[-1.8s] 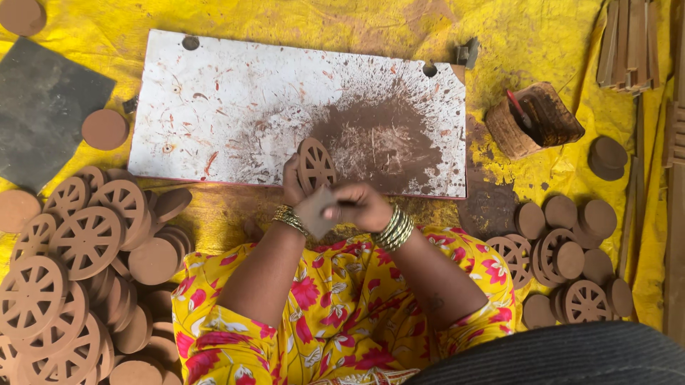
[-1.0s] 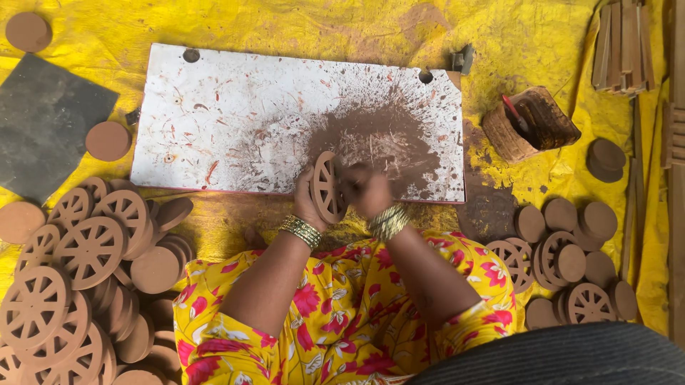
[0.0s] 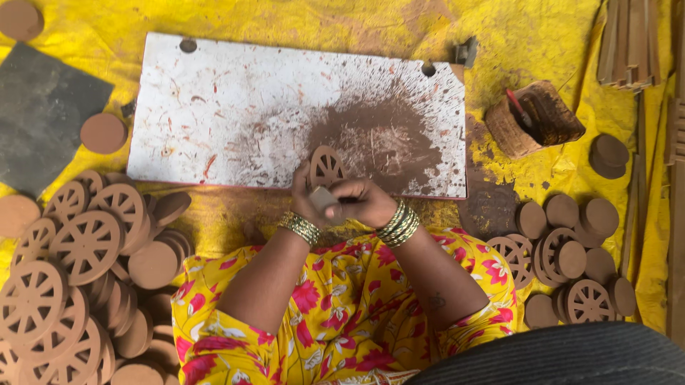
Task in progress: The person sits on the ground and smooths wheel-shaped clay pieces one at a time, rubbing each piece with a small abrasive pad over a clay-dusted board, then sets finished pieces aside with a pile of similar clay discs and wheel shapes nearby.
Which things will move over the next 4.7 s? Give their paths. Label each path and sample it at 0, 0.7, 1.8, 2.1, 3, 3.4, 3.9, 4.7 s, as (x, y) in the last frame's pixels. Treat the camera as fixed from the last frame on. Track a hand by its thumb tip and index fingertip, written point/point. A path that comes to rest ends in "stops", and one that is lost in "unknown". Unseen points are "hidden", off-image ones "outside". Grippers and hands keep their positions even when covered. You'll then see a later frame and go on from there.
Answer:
spoked brown clay wheel: (327, 176) (326, 179) (324, 179) (322, 176) (325, 175) (315, 176) (351, 168) (333, 174)
small grey sandpaper pad: (324, 202) (358, 170) (337, 187) (326, 198) (327, 207) (336, 181) (387, 150) (364, 167)
left hand: (305, 163)/(335, 166) (305, 160)/(325, 157) (304, 160)/(328, 158) (301, 160)/(325, 159) (307, 165)/(333, 164) (312, 158)/(289, 155) (310, 156)/(327, 150) (292, 163)/(338, 152)
right hand: (334, 201)/(328, 194) (349, 179)/(350, 182) (342, 196)/(340, 183) (335, 205)/(334, 196) (336, 198)/(336, 192) (339, 183)/(333, 175) (367, 160)/(368, 138) (345, 172)/(349, 158)

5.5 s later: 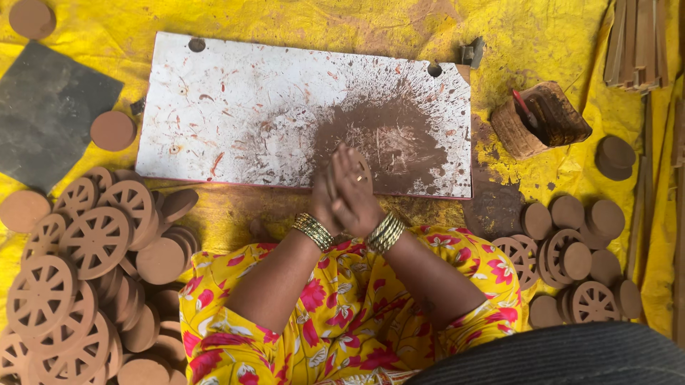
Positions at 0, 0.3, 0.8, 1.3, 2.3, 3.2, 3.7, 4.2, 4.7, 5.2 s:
spoked brown clay wheel: (354, 175) (328, 172) (349, 172) (345, 172) (346, 166) (352, 176) (356, 174) (365, 160) (364, 169) (360, 171)
small grey sandpaper pad: hidden hidden hidden hidden hidden (374, 165) (377, 173) (388, 175) (381, 172) (380, 166)
left hand: (324, 158)/(351, 159) (314, 156)/(337, 148) (324, 160)/(346, 157) (332, 158)/(351, 157) (338, 135)/(351, 124) (345, 141)/(359, 133) (350, 136)/(366, 132) (358, 138)/(365, 132) (356, 146)/(366, 137) (352, 155)/(363, 145)
right hand: (339, 197)/(342, 151) (336, 185)/(344, 148) (330, 198)/(337, 153) (352, 151)/(356, 125) (342, 148)/(343, 128) (376, 163)/(369, 156) (380, 172)/(378, 162) (387, 177)/(381, 167) (390, 180)/(382, 166) (379, 174)/(382, 163)

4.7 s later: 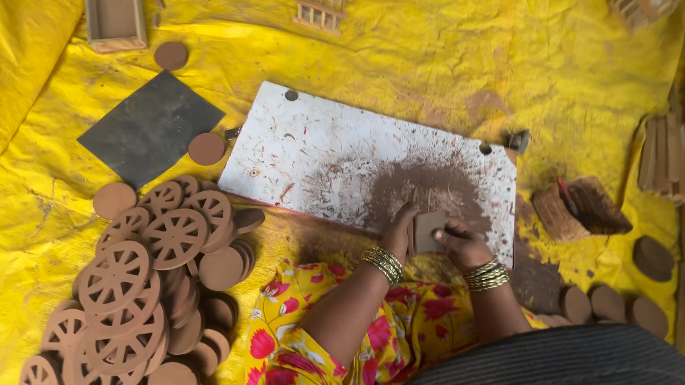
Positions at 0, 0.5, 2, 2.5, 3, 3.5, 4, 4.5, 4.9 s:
spoked brown clay wheel: (413, 226) (409, 226) (397, 223) (401, 227) (414, 248) (401, 244) (408, 233) (402, 236) (392, 234)
small grey sandpaper pad: (430, 231) (426, 226) (410, 238) (429, 219) (427, 226) (414, 228) (419, 214) (408, 220) (416, 219)
left hand: (412, 203)/(417, 198) (406, 211)/(413, 204) (393, 207)/(407, 213) (398, 210)/(403, 211) (420, 245)/(428, 232) (406, 252)/(411, 241) (411, 239)/(415, 227) (405, 243)/(404, 238) (399, 246)/(397, 242)
right hand: (438, 240)/(431, 226) (424, 234)/(428, 224) (412, 244)/(407, 238) (426, 223)/(427, 214) (438, 222)/(420, 210) (410, 222)/(414, 210) (423, 205)/(420, 200) (407, 212)/(406, 204) (402, 212)/(407, 204)

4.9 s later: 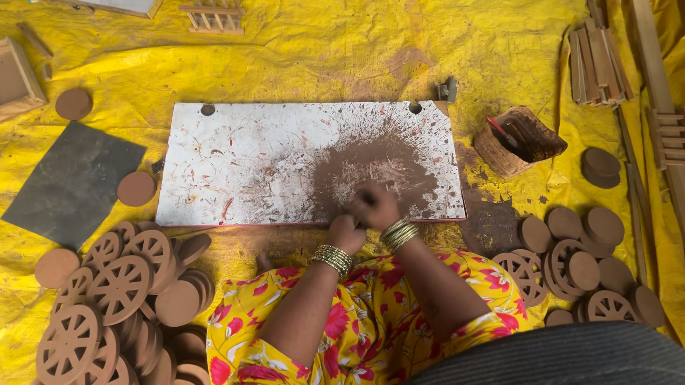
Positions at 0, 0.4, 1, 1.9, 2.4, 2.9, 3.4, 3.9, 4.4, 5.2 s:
spoked brown clay wheel: (354, 216) (363, 213) (350, 209) (359, 209) (359, 203) (322, 178) (343, 189) (348, 195) (354, 206) (356, 207)
small grey sandpaper pad: (370, 195) (379, 192) hidden hidden hidden hidden (340, 216) (347, 211) (367, 186) (352, 211)
left hand: (363, 225)/(362, 222) (362, 218)/(364, 212) (354, 215)/(355, 205) (358, 220)/(356, 203) (360, 208)/(361, 205) (310, 183)/(308, 172) (309, 186)/(329, 180) (314, 191)/(335, 185) (327, 192)/(346, 187) (334, 190)/(351, 190)
right hand: (350, 194)/(355, 184) (366, 187)/(373, 183) (359, 214)/(346, 190) (357, 206)/(354, 193) (367, 199)/(362, 173) (361, 205)/(354, 185) (349, 217)/(342, 211) (353, 207)/(347, 201) (366, 196)/(362, 191) (353, 210)/(351, 205)

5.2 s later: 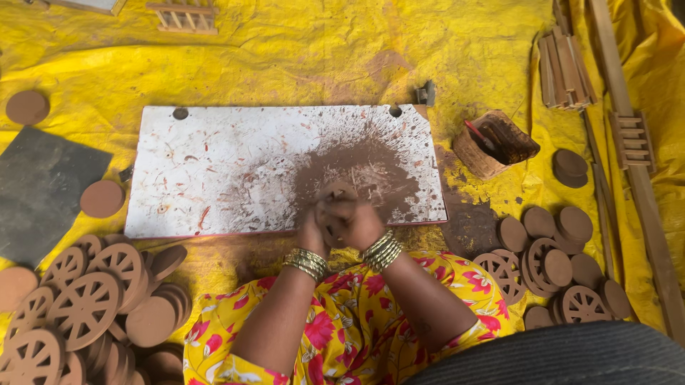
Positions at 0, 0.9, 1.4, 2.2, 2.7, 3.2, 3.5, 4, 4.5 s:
spoked brown clay wheel: (337, 212) (342, 214) (335, 210) (302, 195) (305, 194) (322, 196) (324, 196) (327, 201) (328, 202)
small grey sandpaper pad: (333, 216) (365, 182) (361, 189) (311, 230) (312, 227) (337, 201) (338, 197) (340, 194) (339, 191)
left hand: (315, 195)/(332, 195) (314, 203)/(331, 200) (303, 201)/(321, 195) (274, 201)/(289, 187) (277, 193)/(294, 181) (304, 187)/(309, 178) (305, 185)/(315, 179) (317, 188)/(320, 184) (316, 189)/(320, 184)
right hand: (334, 215)/(332, 210) (365, 184)/(363, 180) (359, 192)/(352, 184) (316, 237)/(311, 227) (311, 242)/(308, 234) (342, 197)/(337, 196) (335, 199)/(334, 193) (336, 190)/(335, 184) (337, 190)/(338, 184)

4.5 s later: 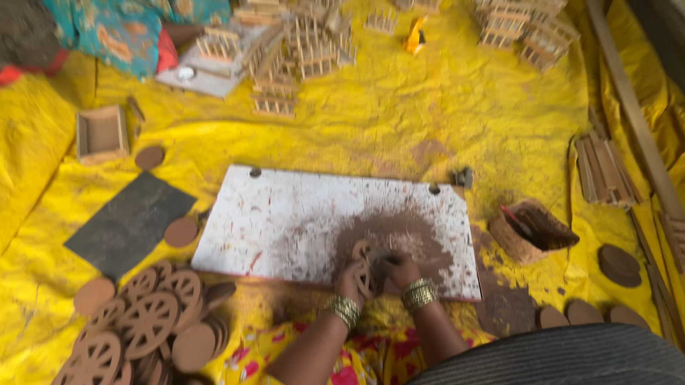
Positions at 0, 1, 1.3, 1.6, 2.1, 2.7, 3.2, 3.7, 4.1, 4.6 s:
spoked brown clay wheel: (367, 268) (359, 260) (359, 258) (351, 266) (338, 277) (363, 275) (370, 281) (384, 277) (364, 277) (374, 279)
small grey sandpaper pad: (379, 260) (380, 256) (391, 251) (369, 256) (351, 282) (376, 263) (387, 259) (396, 255) hidden hidden
left hand: (358, 254)/(362, 251) (347, 241)/(354, 237) (351, 236)/(347, 234) (349, 247)/(351, 244) (321, 253)/(344, 252) (366, 287)/(369, 261) (373, 287)/(379, 280) (382, 289)/(383, 271) (372, 285)/(367, 278) (379, 288)/(380, 276)
right hand: (377, 258)/(378, 253) (369, 245)/(368, 237) (376, 247)/(382, 233) (366, 260)/(367, 248) (358, 284)/(353, 273) (384, 261)/(384, 238) (365, 264)/(367, 260) (395, 239)/(397, 247) (373, 250)/(370, 247) (370, 262)/(375, 259)

